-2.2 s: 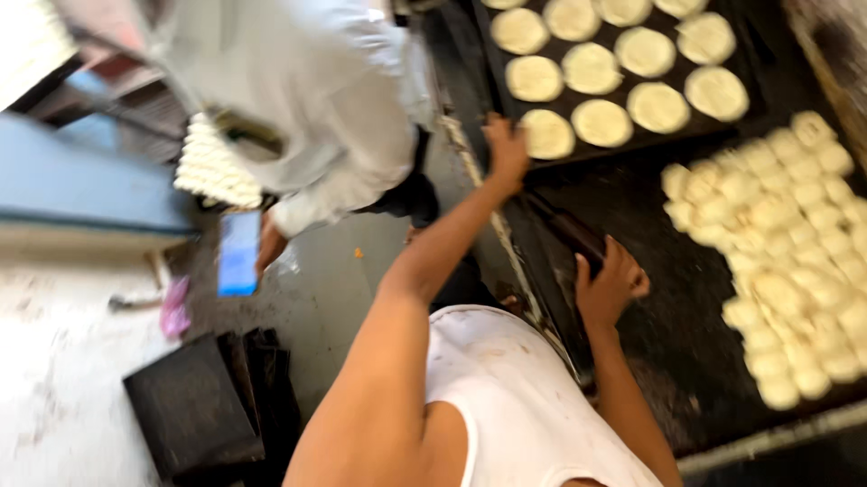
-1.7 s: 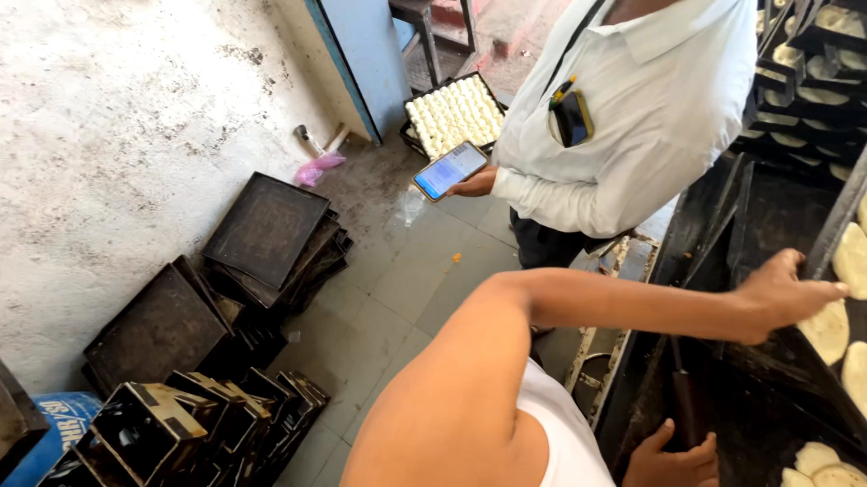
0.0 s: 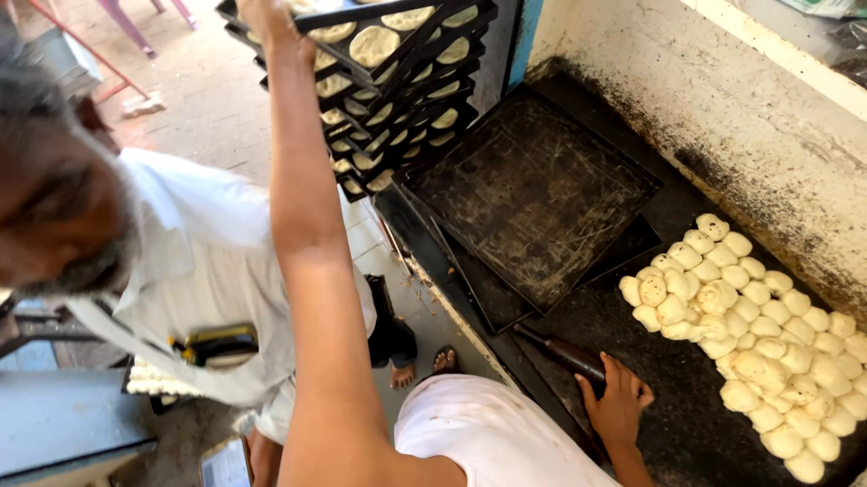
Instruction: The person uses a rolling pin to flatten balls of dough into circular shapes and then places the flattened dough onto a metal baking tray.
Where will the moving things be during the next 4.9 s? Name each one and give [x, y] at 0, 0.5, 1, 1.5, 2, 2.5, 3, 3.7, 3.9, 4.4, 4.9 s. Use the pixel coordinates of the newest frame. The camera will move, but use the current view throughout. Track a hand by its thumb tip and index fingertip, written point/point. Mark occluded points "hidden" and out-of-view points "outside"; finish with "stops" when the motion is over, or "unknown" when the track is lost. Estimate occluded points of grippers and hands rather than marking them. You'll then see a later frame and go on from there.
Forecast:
dark wooden rolling pin: [576, 358] [570, 379] [560, 394] [551, 356] [569, 329] [578, 328] [566, 338] [574, 372] [593, 411] [594, 395] [573, 336]
piece of dough: hidden hidden hidden [641, 316] [610, 352] [631, 357] [635, 350] [589, 409] [601, 414] [603, 410] [602, 393]
right hand: [580, 379]/[605, 355] [572, 388]/[598, 364] [627, 368]/[648, 351] [645, 334]/[642, 316] [615, 378]/[608, 364] [597, 378]/[589, 365] [634, 373]/[629, 360] [624, 399]/[628, 395] [655, 409]/[655, 405] [661, 391]/[660, 387] [621, 387]/[630, 388]

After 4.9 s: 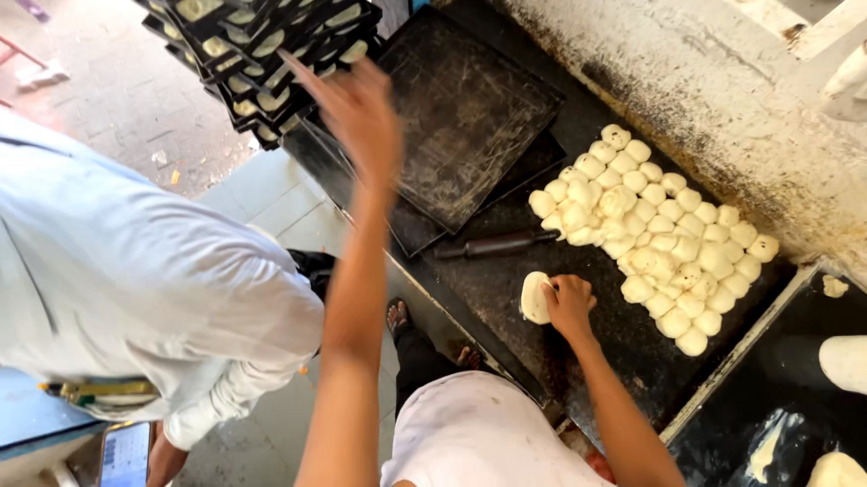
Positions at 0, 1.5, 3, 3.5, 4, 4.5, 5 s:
dark wooden rolling pin: [497, 245] [503, 268] [531, 316] [510, 323] [514, 299] [518, 276] [521, 254]
piece of dough: [538, 298] [469, 204] stops
piece of dough: hidden [572, 246] [543, 311] [535, 306] [481, 257] [431, 158] [437, 164]
left hand: [371, 92]/[306, 83] [503, 294]/[502, 256] [537, 322]/[526, 287] [509, 324]/[511, 291] [491, 280]/[476, 259] [496, 273]/[492, 244] [494, 271]/[492, 242]
right hand: [545, 290]/[555, 289] [588, 249]/[590, 234] [591, 303]/[591, 296] [571, 317]/[578, 310] [495, 233]/[492, 233] [418, 181]/[420, 179] [572, 226]/[584, 210]

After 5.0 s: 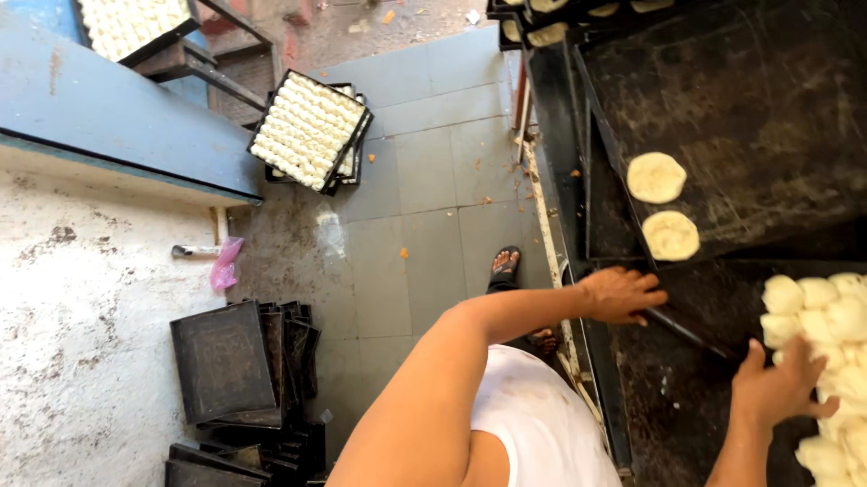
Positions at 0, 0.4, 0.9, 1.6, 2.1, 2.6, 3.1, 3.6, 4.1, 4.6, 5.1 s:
dark wooden rolling pin: [673, 325] [664, 314] [678, 350] [694, 336] [683, 398] [687, 384] [685, 324] [700, 345] [676, 352] [685, 347] [693, 344]
piece of dough: hidden [790, 389] [682, 389] [667, 377] [648, 370] [651, 367] [636, 387] [669, 127] [641, 129] stops
piece of dough: [783, 294] [783, 294] [783, 294] [783, 294] [783, 294] [783, 294] [783, 294] [783, 294] [795, 329] [694, 419] [683, 395]
left hand: [642, 326]/[663, 299] [645, 322]/[658, 293] [653, 352]/[663, 320] [656, 348]/[670, 315] [658, 396]/[682, 366] [668, 385]/[703, 358] [654, 328]/[669, 299] [656, 334]/[673, 319] [643, 343]/[675, 323] [656, 343]/[671, 316] [663, 347]/[676, 317]
right hand: [765, 345]/[797, 341] [786, 399]/[808, 386] [720, 424]/[734, 408] [655, 403]/[711, 398] [737, 428]/[743, 422] [746, 420]/[754, 417] [682, 370]/[681, 367] [746, 121]/[725, 125] [823, 324]/[851, 314] [709, 434]/[762, 444] [682, 421]/[741, 424]

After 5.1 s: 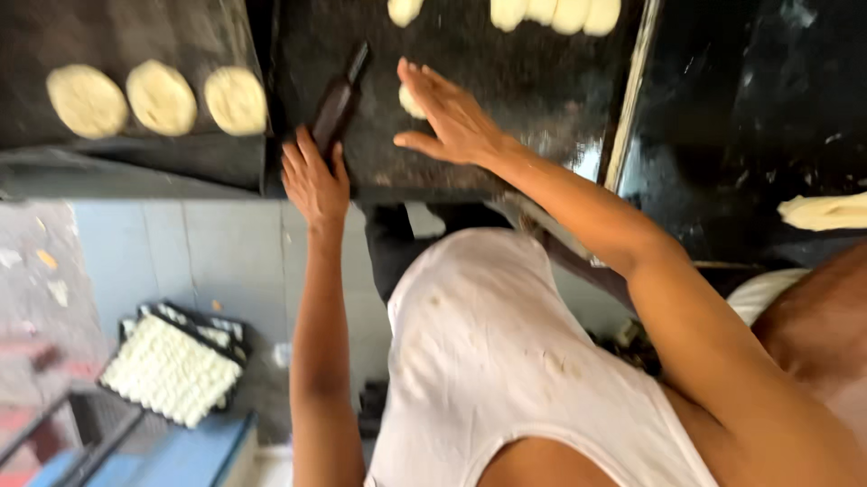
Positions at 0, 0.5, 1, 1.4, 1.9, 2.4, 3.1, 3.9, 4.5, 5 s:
dark wooden rolling pin: [333, 111] [395, 126] [391, 162] [311, 120] [300, 118] [290, 117] [292, 116] [284, 109] [269, 128] [264, 126]
piece of dough: [413, 99] [422, 127] [411, 119] [389, 133] outside outside stops
piece of dough: [404, 9] [404, 9] [404, 9] [404, 9] [404, 9] [404, 9] [371, 9] [374, 80] [323, 75] [315, 60]
left hand: [339, 145]/[300, 130] [391, 142]/[360, 109] [389, 175]/[360, 140] [320, 154]/[287, 148] [303, 144]/[276, 121] [295, 139]/[260, 112] [302, 141]/[263, 140] [299, 135]/[259, 140] [284, 151]/[245, 151] [281, 150]/[241, 146]
right hand: [411, 147]/[411, 83] [432, 86]/[429, 73] [427, 111]/[429, 89] [324, 137]/[328, 135] outside [83, 101]/[86, 93] [377, 35]/[360, 14] [382, 88]/[368, 55] [325, 86]/[313, 75] [332, 77]/[302, 62]

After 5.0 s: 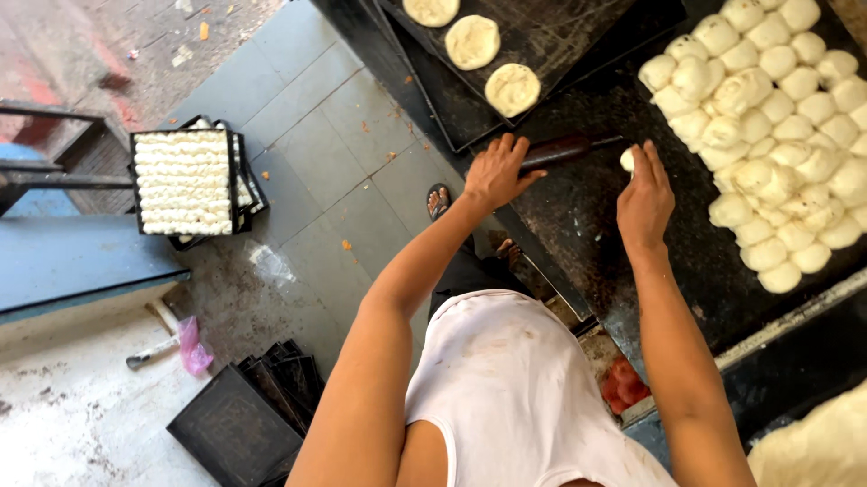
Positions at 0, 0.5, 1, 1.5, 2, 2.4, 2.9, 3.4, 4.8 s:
dark wooden rolling pin: [555, 150] [579, 163] [605, 202] [583, 207] [585, 185] [587, 167] [575, 184] [585, 173] outside
piece of dough: [630, 160] [628, 212] [612, 206] [617, 199] [577, 132] [603, 16] [600, 40] [610, 55] [610, 55]
left hand: [545, 172]/[525, 141] [568, 183]/[552, 153] [602, 209]/[582, 176] [570, 216]/[568, 182] [562, 183]/[553, 156] [566, 184]/[562, 153] [561, 194]/[559, 164] [563, 187]/[562, 155] [838, 287]/outside
right hand: [627, 179]/[625, 153] [566, 231]/[622, 201] [663, 188]/[664, 178] [650, 210]/[669, 196] [596, 125]/[592, 129] [606, 36]/[603, 43] [596, 73]/[593, 30] outside outside

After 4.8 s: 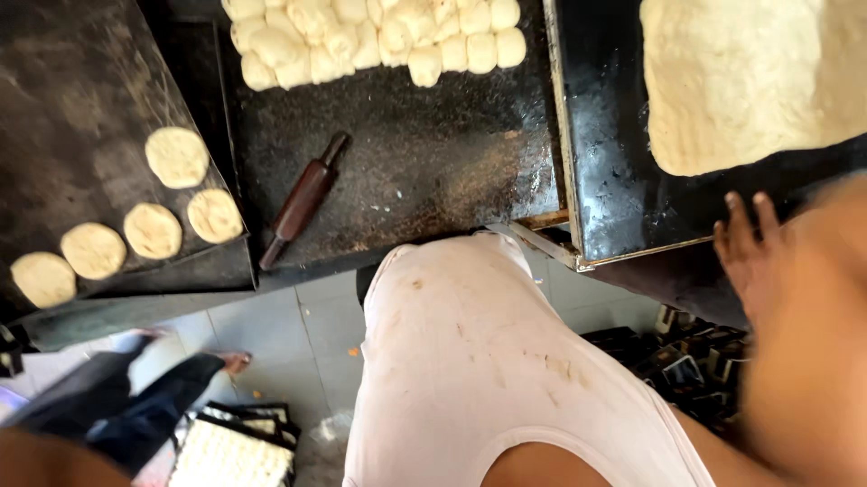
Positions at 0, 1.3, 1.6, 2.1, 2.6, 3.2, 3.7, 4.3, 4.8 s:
dark wooden rolling pin: [305, 200] [321, 129] [314, 133] [316, 137] [303, 146] [330, 138] [370, 137] [297, 120] [337, 154]
piece of dough: hidden hidden outside [411, 123] [358, 134] [381, 123] [384, 142] [354, 114] [371, 144]
left hand: [257, 257]/[167, 240] [331, 151]/[296, 130] [328, 157]/[291, 136] [330, 165]/[289, 138] [319, 179]/[277, 149] [343, 167]/[310, 149] [368, 131]/[336, 108] [308, 147]/[269, 145] [355, 162]/[327, 145]
right hand: [819, 201]/[782, 185] [417, 113]/[416, 93] outside [416, 133]/[407, 103] [375, 132]/[351, 108] [363, 178]/[367, 115] [392, 78]/[386, 69] [360, 107]/[358, 87] [356, 123]/[354, 125]

